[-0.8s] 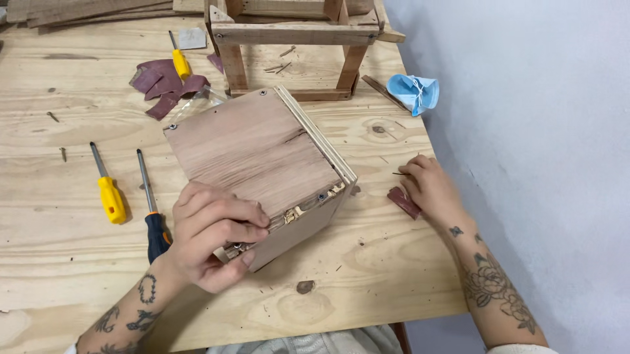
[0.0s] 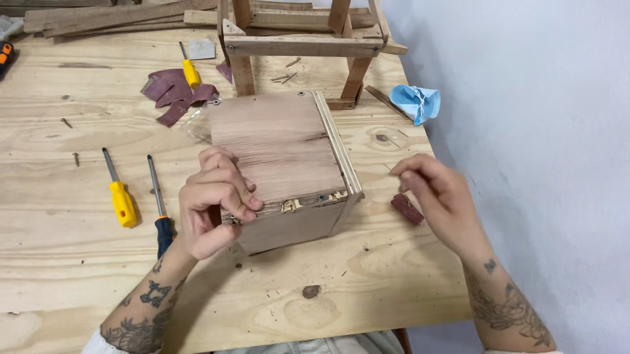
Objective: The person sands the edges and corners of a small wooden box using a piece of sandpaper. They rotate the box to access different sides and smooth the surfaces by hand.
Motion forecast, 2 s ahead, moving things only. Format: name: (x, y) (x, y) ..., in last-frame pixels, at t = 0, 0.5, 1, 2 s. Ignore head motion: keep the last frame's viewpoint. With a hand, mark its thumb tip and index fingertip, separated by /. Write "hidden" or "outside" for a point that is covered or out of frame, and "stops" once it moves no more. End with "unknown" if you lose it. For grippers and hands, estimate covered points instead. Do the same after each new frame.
right hand: (408, 172)/(397, 171) (327, 196)/(285, 193) (285, 208)/(262, 208) (280, 206)/(284, 208)

